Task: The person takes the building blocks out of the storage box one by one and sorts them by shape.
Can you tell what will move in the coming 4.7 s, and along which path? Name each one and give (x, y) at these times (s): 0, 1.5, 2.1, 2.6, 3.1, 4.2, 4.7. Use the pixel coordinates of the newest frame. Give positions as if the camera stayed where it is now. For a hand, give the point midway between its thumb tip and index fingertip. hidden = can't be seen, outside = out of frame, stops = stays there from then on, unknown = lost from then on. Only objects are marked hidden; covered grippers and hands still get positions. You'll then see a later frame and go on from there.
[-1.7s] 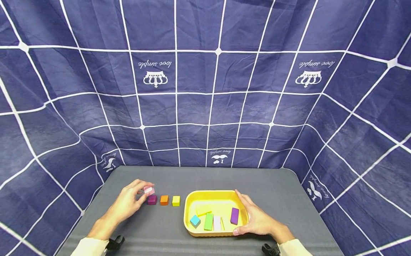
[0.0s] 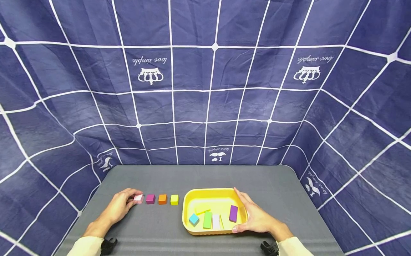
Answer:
teal cube: (194, 219) (194, 219) (194, 219) (194, 219) (195, 219) (197, 215) (193, 210)
left hand: (135, 202) (162, 198) (185, 206) (198, 218) (194, 226) (194, 222) (190, 215)

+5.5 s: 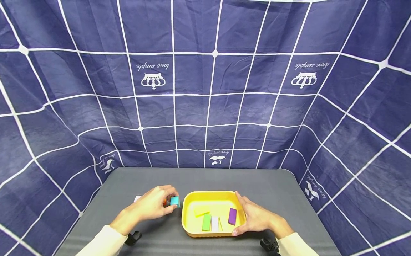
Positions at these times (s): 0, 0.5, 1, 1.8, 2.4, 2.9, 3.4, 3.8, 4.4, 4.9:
teal cube: (174, 201) (163, 197) (150, 194) (134, 193) (127, 196) (126, 199) stops
left hand: (172, 207) (162, 203) (148, 199) (131, 198) (124, 200) (123, 202) (124, 202) (123, 200) (122, 197) (129, 192)

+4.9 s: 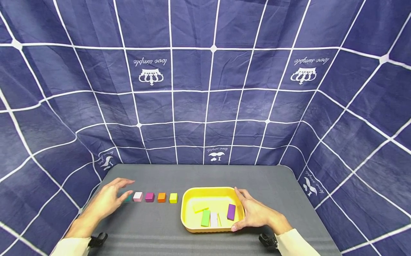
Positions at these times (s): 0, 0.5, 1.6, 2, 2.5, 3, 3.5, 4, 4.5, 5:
yellow rectangular block: (200, 207) (200, 207) (200, 207) (200, 207) (200, 207) (204, 206) (204, 206) (204, 206) (203, 201) (192, 196)
left hand: (128, 189) (138, 187) (178, 200) (193, 200) (205, 203) (205, 212) (202, 214) (202, 211) (203, 205) (191, 201)

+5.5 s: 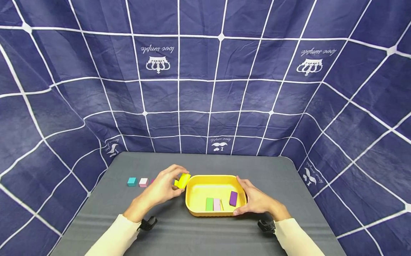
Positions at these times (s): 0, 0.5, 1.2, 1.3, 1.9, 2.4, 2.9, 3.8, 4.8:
yellow rectangular block: (184, 181) (175, 186) (174, 198) (175, 199) (176, 202) (177, 202) (177, 206) stops
left hand: (182, 184) (174, 191) (175, 202) (175, 203) (176, 208) (176, 207) (174, 203) (198, 196) (211, 203)

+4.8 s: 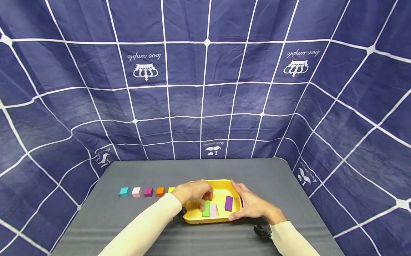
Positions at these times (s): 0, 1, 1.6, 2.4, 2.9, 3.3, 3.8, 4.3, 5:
green rectangular block: (206, 208) (209, 200) (201, 199) (185, 200) (175, 201) (167, 202) (157, 205) (155, 210) (154, 211)
left hand: (205, 209) (208, 206) (200, 203) (183, 204) (174, 205) (166, 207) (157, 210) (154, 216) (154, 216)
right hand: (228, 201) (228, 201) (227, 199) (223, 191) stops

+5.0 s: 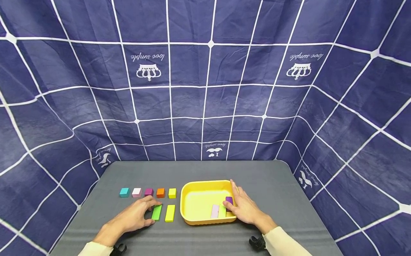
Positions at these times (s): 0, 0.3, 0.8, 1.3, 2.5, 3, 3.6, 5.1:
pale pink rectangular block: (215, 211) (215, 211) (215, 211) (215, 211) (215, 211) (215, 211) (216, 210) (212, 201)
left hand: (154, 218) (156, 216) (167, 203) (181, 198) (214, 209) (214, 207) (213, 210) (211, 206)

